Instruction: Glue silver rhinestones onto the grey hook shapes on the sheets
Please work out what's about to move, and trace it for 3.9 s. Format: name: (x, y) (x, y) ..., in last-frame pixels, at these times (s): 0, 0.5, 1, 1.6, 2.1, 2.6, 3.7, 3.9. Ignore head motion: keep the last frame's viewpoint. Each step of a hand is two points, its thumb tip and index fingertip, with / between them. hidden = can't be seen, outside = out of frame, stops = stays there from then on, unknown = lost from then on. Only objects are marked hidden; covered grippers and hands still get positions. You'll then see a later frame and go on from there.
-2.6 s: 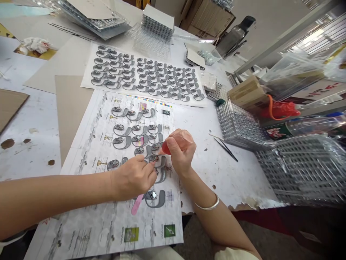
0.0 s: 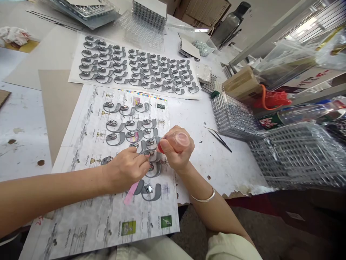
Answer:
red glue squeeze bottle: (174, 143) (175, 146) (175, 148) (175, 148) (174, 148) (173, 149) (186, 124) (184, 125)
pink tweezers: (134, 188) (133, 188) (132, 179) (132, 171) (131, 166) (131, 164) (49, 119) (52, 124)
printed sheet with grey hook shapes: (115, 160) (115, 160) (115, 160) (115, 160) (115, 160) (115, 160) (124, 166) (123, 165)
left hand: (147, 160)/(145, 167) (146, 161)/(146, 166) (144, 158)/(145, 164) (144, 158)/(146, 162) (143, 157)/(145, 160) (144, 156)/(145, 159) (88, 118)/(84, 114) (86, 124)/(84, 120)
right hand: (161, 140)/(165, 146) (159, 145)/(164, 148) (158, 146)/(163, 149) (159, 146)/(164, 149) (158, 146)/(164, 149) (159, 146)/(162, 149) (195, 109)/(186, 116) (190, 111)/(184, 117)

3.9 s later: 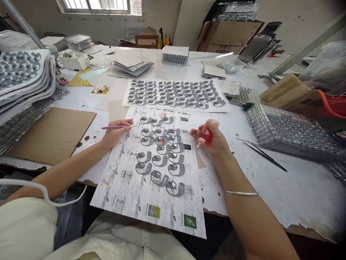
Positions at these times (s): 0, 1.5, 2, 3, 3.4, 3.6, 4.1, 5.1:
red glue squeeze bottle: (206, 133) (184, 127) (177, 135) (178, 135) (180, 133) (179, 133) (175, 135) (173, 135)
pink tweezers: (117, 127) (146, 174) (146, 175) (144, 181) (145, 182) (145, 177) stops
printed sheet with grey hook shapes: (152, 160) (147, 155) stops
left hand: (133, 128)/(131, 126) (158, 155)/(158, 159) (158, 155)/(156, 161) (160, 161)/(157, 165) (159, 160)/(156, 165) (159, 156)/(158, 159) (158, 155)/(157, 161) (158, 156)/(156, 162)
right hand: (209, 120)/(206, 127) (179, 121)/(181, 126) (170, 131)/(172, 134) (171, 131)/(173, 138) (174, 129)/(175, 137) (173, 129)/(176, 137) (168, 131)/(171, 139) (165, 133)/(169, 140)

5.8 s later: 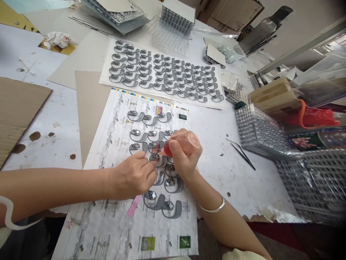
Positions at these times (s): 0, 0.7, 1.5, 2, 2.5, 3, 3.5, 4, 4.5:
red glue squeeze bottle: (181, 144) (182, 146) (185, 151) (186, 154) (185, 155) (185, 155) (184, 155) (185, 156) (182, 154)
pink tweezers: (137, 200) (136, 198) (136, 193) (136, 190) (135, 182) (136, 171) (136, 161) (137, 158) (137, 157)
left hand: (153, 166)/(149, 174) (155, 167)/(150, 174) (155, 166)/(150, 173) (154, 165)/(147, 173) (152, 165)/(152, 170) (151, 161)/(152, 166) (151, 158)/(151, 163) stops
right hand: (171, 141)/(171, 149) (170, 141)/(170, 148) (169, 147)/(172, 154) (169, 151)/(172, 155) (167, 151)/(171, 156) (168, 151)/(171, 155) (168, 151)/(171, 156) (174, 152)/(174, 152) (168, 152)/(170, 151)

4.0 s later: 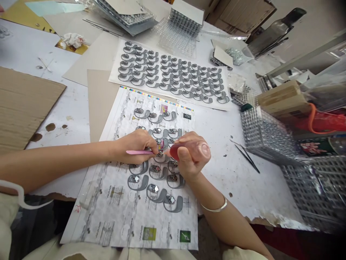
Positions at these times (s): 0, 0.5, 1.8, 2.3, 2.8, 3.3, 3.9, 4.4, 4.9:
red glue squeeze bottle: (189, 151) (186, 149) (230, 143) (221, 144) (207, 144) stops
pink tweezers: (142, 152) (142, 151) (163, 166) (161, 172) (159, 182) stops
printed sheet with grey hook shapes: (143, 162) (143, 162) (153, 163) (149, 162) stops
left hand: (156, 154)/(155, 157) (154, 153)/(156, 157) (177, 157)/(178, 159) (179, 159)/(175, 162) (177, 161)/(168, 166) stops
right hand: (179, 147)/(179, 148) (173, 147)/(175, 146) (232, 132)/(219, 145) (219, 134)/(208, 147) (196, 139)/(194, 146) (193, 139)/(189, 149) (197, 138)/(193, 146) stops

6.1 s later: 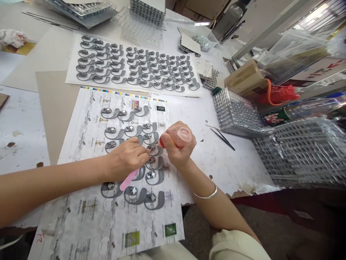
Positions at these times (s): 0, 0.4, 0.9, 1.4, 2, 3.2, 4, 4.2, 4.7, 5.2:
red glue squeeze bottle: (177, 137) (177, 140) (176, 142) (175, 141) (174, 142) (173, 116) (164, 118) (165, 119) (166, 121) (169, 119)
pink tweezers: (132, 176) (131, 171) (131, 164) (131, 158) (131, 154) (134, 163) (135, 170) stops
left hand: (150, 156)/(146, 160) (150, 156)/(147, 159) (147, 154)/(145, 157) (145, 151)/(146, 155) (145, 151)/(146, 153) (147, 141)/(145, 146) (147, 143)/(144, 149) (147, 143)/(144, 150) (147, 143)/(144, 150) (146, 143)/(146, 148)
right hand: (163, 134)/(166, 141) (162, 136)/(165, 145) (160, 138)/(164, 146) (160, 138)/(161, 146) (160, 139)/(161, 147) (168, 106)/(168, 119) (155, 114)/(157, 126) (155, 115)/(158, 125) (153, 118)/(156, 128) (160, 114)/(161, 123)

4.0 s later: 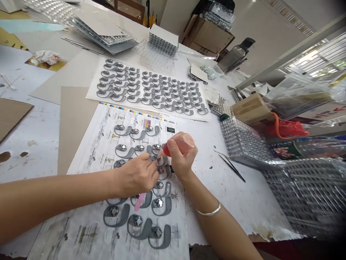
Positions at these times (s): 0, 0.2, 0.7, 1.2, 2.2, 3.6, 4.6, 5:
red glue squeeze bottle: (178, 145) (178, 146) (180, 148) (183, 147) (181, 146) (184, 149) (186, 156) (185, 156)
pink tweezers: (142, 197) (142, 198) (142, 197) (141, 197) (141, 196) (140, 191) (140, 183) (139, 169)
left hand: (157, 167)/(153, 173) (157, 167)/(152, 174) (156, 167)/(152, 174) (156, 167)/(155, 172) (156, 167)/(154, 172) (156, 165)/(153, 170) (155, 165)/(151, 170) (151, 162)/(152, 165)
right hand: (169, 140)/(170, 151) (168, 140)/(170, 150) (167, 144)/(168, 153) (174, 141)/(174, 148) (171, 140)/(171, 148) (173, 144)/(175, 151) (171, 150)/(174, 157) (171, 151)/(174, 158)

